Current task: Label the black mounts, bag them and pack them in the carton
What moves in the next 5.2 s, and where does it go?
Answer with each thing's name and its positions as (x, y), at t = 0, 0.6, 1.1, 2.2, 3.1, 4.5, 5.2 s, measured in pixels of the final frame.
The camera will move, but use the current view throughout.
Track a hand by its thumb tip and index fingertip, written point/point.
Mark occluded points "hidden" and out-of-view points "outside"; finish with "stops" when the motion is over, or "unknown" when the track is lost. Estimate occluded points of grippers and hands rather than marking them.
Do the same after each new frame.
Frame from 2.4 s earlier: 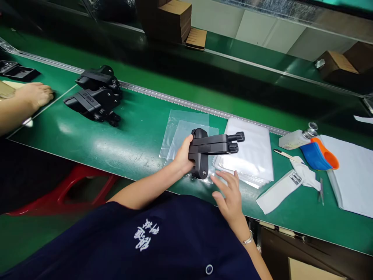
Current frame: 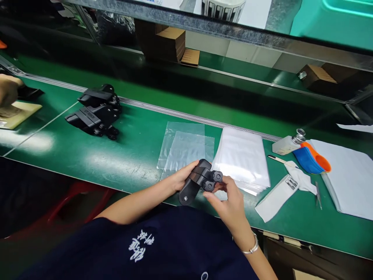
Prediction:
black mount: (199, 180) (190, 164) (198, 165) (198, 165) (193, 172) stops
white label backing strip: (277, 198) (278, 215) (268, 226) (278, 206) stops
small printed label: hidden hidden (282, 202) (326, 197) (198, 175) stops
left hand: (202, 159)/(210, 165) (192, 150)/(188, 145) (277, 206)/(269, 194) (264, 207)/(272, 187) (188, 169)/(195, 160) (192, 175)/(196, 168) (185, 178)/(191, 172)
right hand: (203, 193)/(211, 177) (266, 236)/(269, 225) (270, 247)/(274, 246) (292, 200)/(314, 199) (203, 170)/(204, 177) (207, 178)/(205, 167) (206, 178)/(202, 165)

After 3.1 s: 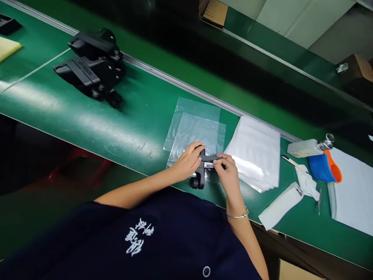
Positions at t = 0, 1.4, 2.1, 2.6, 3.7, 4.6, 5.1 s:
black mount: (206, 163) (208, 163) (208, 164) (254, 179) (275, 189) (256, 188) (291, 201)
clear plastic bag: (197, 142) (197, 142) (197, 142) (196, 151) (186, 142) (189, 145) (185, 151)
small printed label: (209, 165) (210, 166) (207, 165) (248, 182) (263, 187) (248, 186) (275, 199)
left hand: (199, 157)/(206, 148) (203, 164)/(207, 157) (195, 167)/(201, 161) (192, 189)/(201, 178) (192, 184)/(202, 171) (216, 168)/(219, 146) (183, 189)/(193, 177)
right hand: (215, 161)/(215, 168) (218, 170)/(216, 158) (216, 169)/(214, 156) (254, 192)/(287, 191) (266, 201)/(307, 202) (254, 196)/(279, 189) (275, 209)/(328, 222)

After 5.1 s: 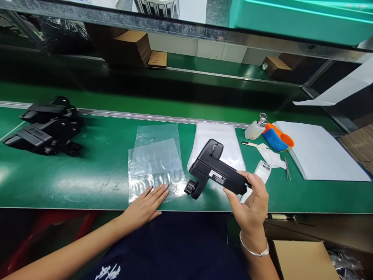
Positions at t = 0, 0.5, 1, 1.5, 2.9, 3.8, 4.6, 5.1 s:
black mount: (214, 171) (212, 173) (198, 180) (187, 187) (186, 191) (175, 174) (201, 202) outside
clear plastic bag: (156, 171) (156, 174) (157, 172) (155, 162) (157, 157) (197, 190) (199, 210) outside
small printed label: (217, 177) (217, 168) (202, 173) (192, 177) (195, 182) hidden hidden hidden
left hand: (162, 209)/(169, 193) (148, 210)/(160, 201) (149, 200)/(154, 199) (151, 185)/(151, 189) (169, 176)/(171, 178) (184, 186)/(198, 172) (199, 208)/(206, 161) (230, 207)/(233, 204)
right hand: (226, 187)/(247, 176) (226, 176)/(239, 163) (210, 178)/(221, 164) (199, 182)/(210, 167) (201, 184)/(204, 165) (177, 183)/(172, 172) (197, 198)/(200, 192) unknown

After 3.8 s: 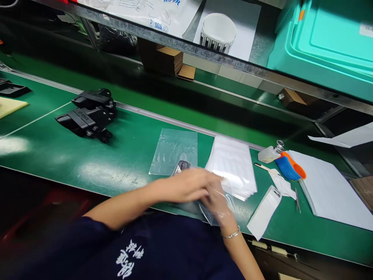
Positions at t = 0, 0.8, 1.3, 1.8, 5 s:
black mount: (195, 180) (221, 213) outside outside hidden
black mount: (83, 121) (83, 121) hidden hidden (211, 187)
clear plastic bag: (213, 201) (219, 223) outside outside hidden
left hand: (209, 194)/(223, 184) (216, 218)/(228, 175) (242, 225)/(244, 223) (248, 239)/(247, 239) (204, 177)/(204, 175)
right hand: (196, 190)/(193, 178) (222, 208)/(220, 204) unknown

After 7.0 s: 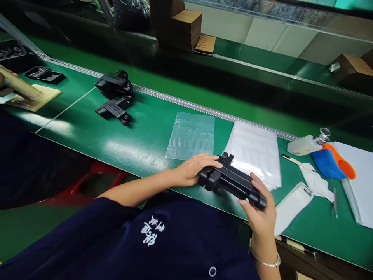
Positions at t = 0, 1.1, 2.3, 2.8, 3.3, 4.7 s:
black mount: (230, 180) (233, 196) (216, 178) (213, 173) (224, 170) (221, 170)
left hand: (206, 176)/(220, 165) (208, 199)/(215, 171) (203, 182)/(206, 160) (205, 166)/(204, 153) (211, 155)/(213, 152) (208, 153)/(213, 151)
right hand: (238, 198)/(249, 183) (242, 217)/(259, 199) (246, 185)/(235, 181) (244, 183)/(241, 175) (249, 174)/(242, 171) (242, 177)/(241, 173)

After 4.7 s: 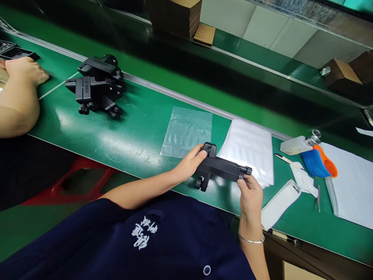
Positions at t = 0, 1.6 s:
black mount: (219, 168) (231, 176)
left hand: (208, 152)/(211, 149) (220, 186)/(232, 150)
right hand: (240, 176)/(238, 171) (245, 184)/(241, 171)

